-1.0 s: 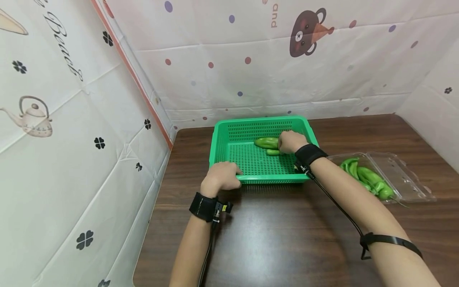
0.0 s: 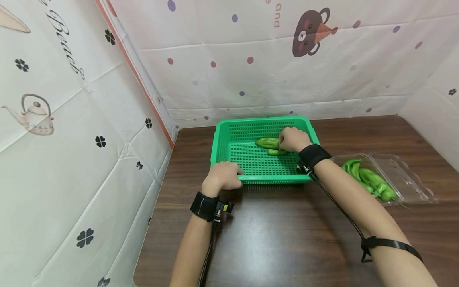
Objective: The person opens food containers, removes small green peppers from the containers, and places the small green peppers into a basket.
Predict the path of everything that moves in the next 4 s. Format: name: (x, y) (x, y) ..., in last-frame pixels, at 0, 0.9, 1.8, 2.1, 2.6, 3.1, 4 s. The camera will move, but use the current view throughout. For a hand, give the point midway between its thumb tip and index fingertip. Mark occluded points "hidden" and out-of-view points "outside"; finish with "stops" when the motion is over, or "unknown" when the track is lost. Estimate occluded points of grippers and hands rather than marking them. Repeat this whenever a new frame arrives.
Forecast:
thin green pepper: hidden hidden hidden hidden hidden (350, 167) (350, 146)
right hand: (285, 146) (288, 137) (322, 125) (343, 143) (357, 167) (357, 177) (355, 154)

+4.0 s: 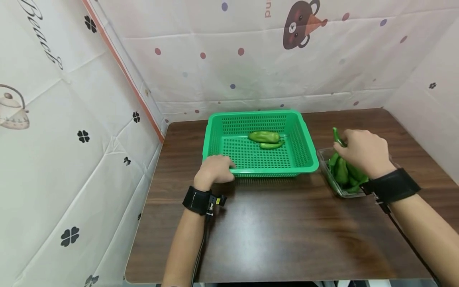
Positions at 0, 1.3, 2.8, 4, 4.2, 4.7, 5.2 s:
thin green pepper: (339, 139) (294, 123) (265, 144) (270, 151) stops
right hand: (344, 146) (298, 126) (269, 146) (276, 144) stops

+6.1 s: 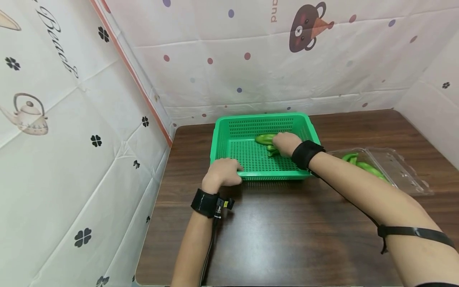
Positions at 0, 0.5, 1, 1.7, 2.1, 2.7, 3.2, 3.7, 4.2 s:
right hand: (282, 151) (285, 147) (317, 132) (362, 176) (361, 180) (355, 183) (354, 181) (358, 180) (360, 179)

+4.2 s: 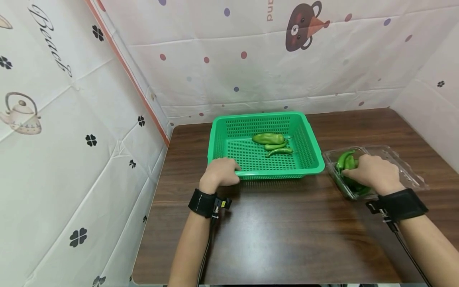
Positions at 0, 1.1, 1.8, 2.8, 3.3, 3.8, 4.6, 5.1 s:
plump long green pepper: hidden hidden (359, 168) (358, 159) (349, 146) (322, 136) (286, 137) (276, 140)
right hand: (357, 177) (354, 176) (354, 177) (363, 170) (353, 155) (330, 144) (296, 142) (285, 143)

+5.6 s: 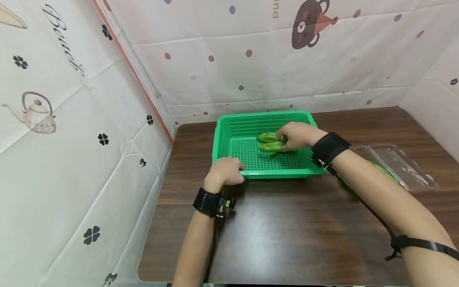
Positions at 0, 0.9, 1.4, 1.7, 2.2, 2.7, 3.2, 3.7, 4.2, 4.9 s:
plump long green pepper: (274, 147) (276, 156) stops
right hand: (281, 147) (286, 154) (286, 156) (286, 156) (286, 156) (286, 157) (285, 153) (297, 139) (331, 149) (363, 169)

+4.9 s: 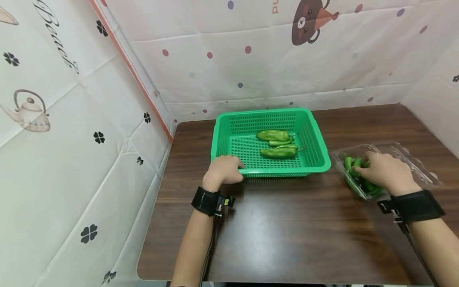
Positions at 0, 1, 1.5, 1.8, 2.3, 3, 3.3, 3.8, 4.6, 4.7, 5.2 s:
curved slender green pepper: (349, 162) (351, 162) (352, 162) (352, 161) (361, 158) (361, 143) (344, 131) (318, 119) (284, 126) (278, 135) (276, 149)
right hand: (363, 167) (367, 173) (368, 171) (369, 171) (370, 172) (371, 154) (354, 139) (326, 124) (291, 128) (288, 133) (291, 145)

